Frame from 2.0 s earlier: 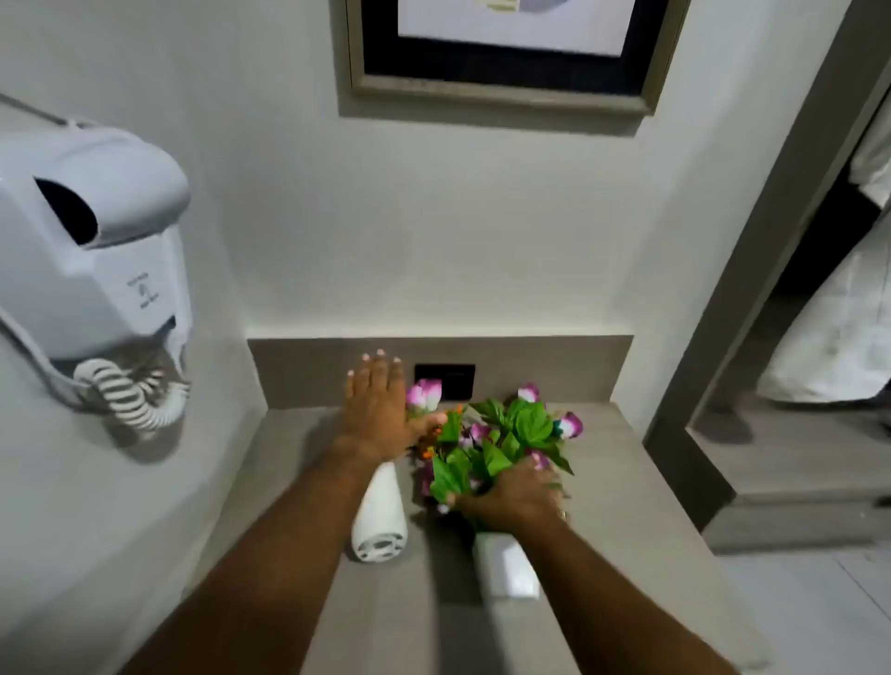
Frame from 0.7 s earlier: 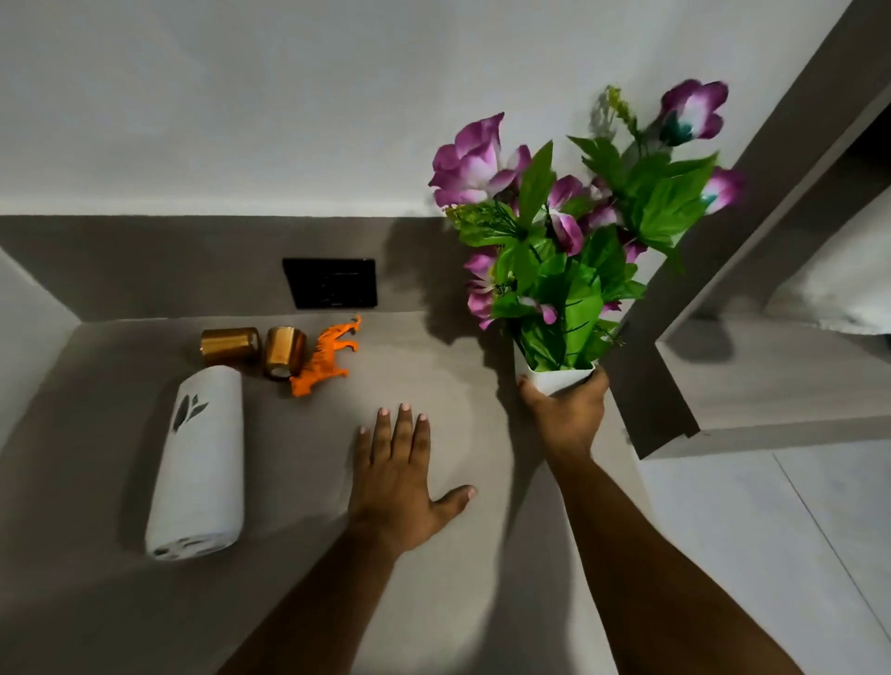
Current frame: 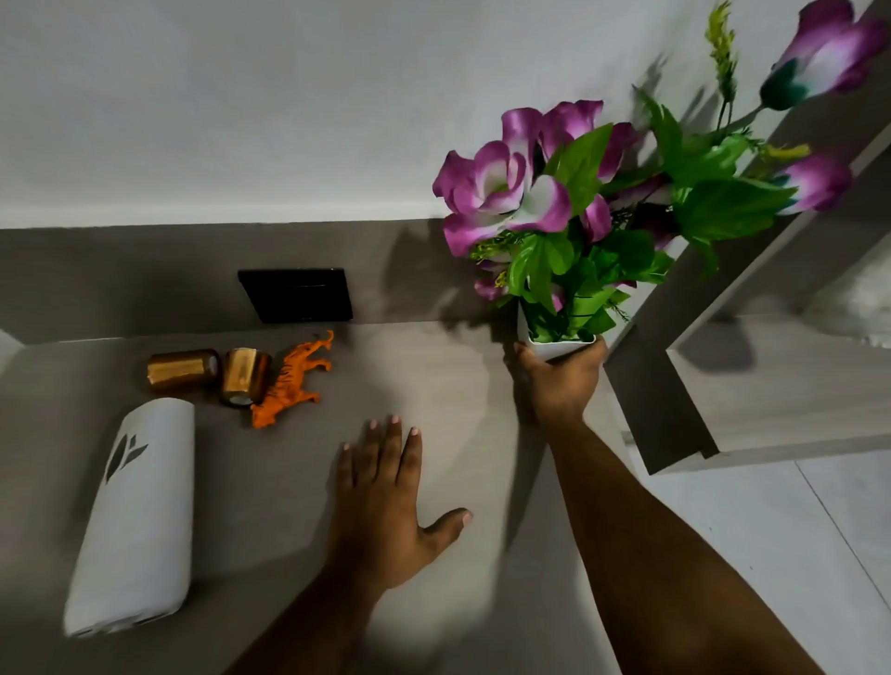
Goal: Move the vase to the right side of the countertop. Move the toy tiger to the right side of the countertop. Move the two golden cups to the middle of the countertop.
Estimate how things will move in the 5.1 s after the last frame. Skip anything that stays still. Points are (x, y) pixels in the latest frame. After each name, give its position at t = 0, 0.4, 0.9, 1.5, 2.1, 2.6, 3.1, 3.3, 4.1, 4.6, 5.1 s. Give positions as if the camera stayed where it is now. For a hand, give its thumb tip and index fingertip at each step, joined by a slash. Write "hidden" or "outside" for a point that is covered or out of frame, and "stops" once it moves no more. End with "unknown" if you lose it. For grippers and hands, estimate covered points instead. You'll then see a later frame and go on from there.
white vase with purple flowers: (585, 244) (564, 266) stops
orange toy tiger: (288, 381) (288, 381) (298, 388) (394, 368) (402, 391) (417, 382) (466, 350) stops
golden candle cup: (182, 372) (182, 372) (182, 372) (182, 372) (182, 372) (182, 372) (182, 372) (182, 372) (188, 370) (213, 373) (244, 337)
golden candle cup: (244, 376) (244, 376) (244, 376) (244, 376) (244, 376) (244, 376) (244, 376) (244, 376) (247, 377) (333, 355) (350, 335)
left hand: (462, 511)/(412, 435) (453, 516)/(404, 440) (379, 567)/(323, 481) (377, 564)/(322, 478) (376, 562)/(325, 481) (382, 558)/(330, 474) (396, 523)/(345, 447) (397, 522)/(346, 448) (176, 357)/(139, 370) (221, 346)/(211, 356) (259, 350)/(228, 327)
right hand: (515, 342)/(577, 325) (500, 411)/(541, 384) (296, 403)/(285, 381) (398, 401)/(414, 391) (427, 385)/(406, 374) (370, 407)/(404, 414) (461, 377)/(474, 385) (450, 387)/(499, 378) (245, 361)/(282, 381) (303, 359)/(345, 360) (322, 350)/(358, 335)

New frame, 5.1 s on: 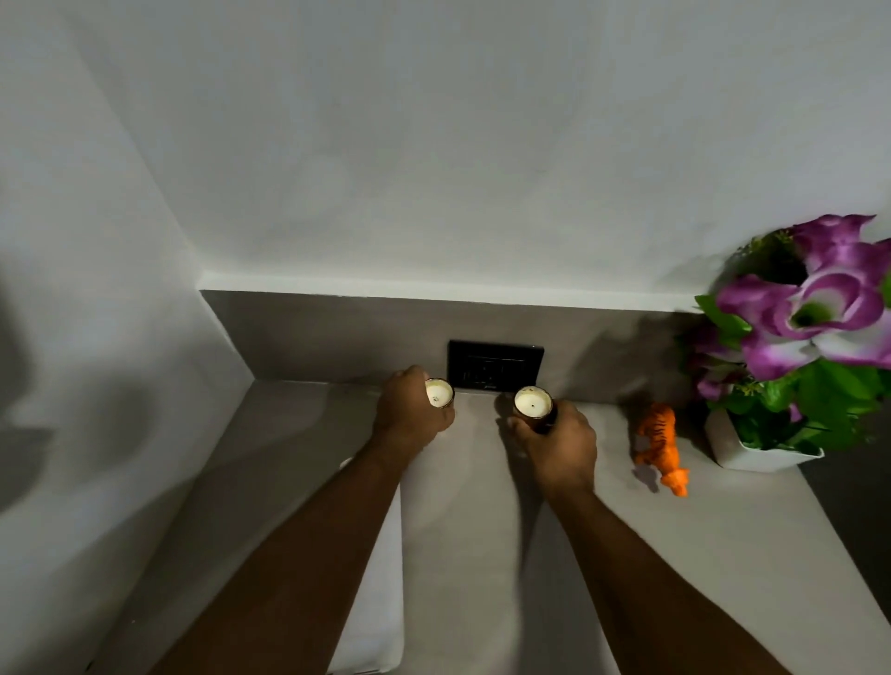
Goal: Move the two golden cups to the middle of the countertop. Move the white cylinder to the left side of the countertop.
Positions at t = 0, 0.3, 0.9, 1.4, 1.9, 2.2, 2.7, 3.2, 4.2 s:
white vase with purple flowers: (794, 379) (794, 379) (794, 379) (794, 379) (794, 379) (794, 379) (794, 379) (810, 360) (803, 375)
white cylinder with leaf motif: (376, 578) (376, 578) (341, 555) (233, 428) (232, 410) (231, 398) stops
left hand: (455, 413)/(428, 388) (454, 428)/(410, 396) (383, 521)/(348, 517) (287, 417)/(204, 416) (288, 421)/(197, 414) (435, 575)/(398, 513) (480, 590)/(437, 506) (481, 583)/(438, 507) (484, 579)/(436, 510)
right hand: (512, 422)/(543, 410) (509, 431)/(559, 412) (451, 574)/(497, 504) (406, 553)/(463, 485) (407, 548)/(461, 482) (466, 550)/(497, 513) (703, 495)/(809, 498) (729, 436)/(819, 438) (624, 437)/(686, 416)

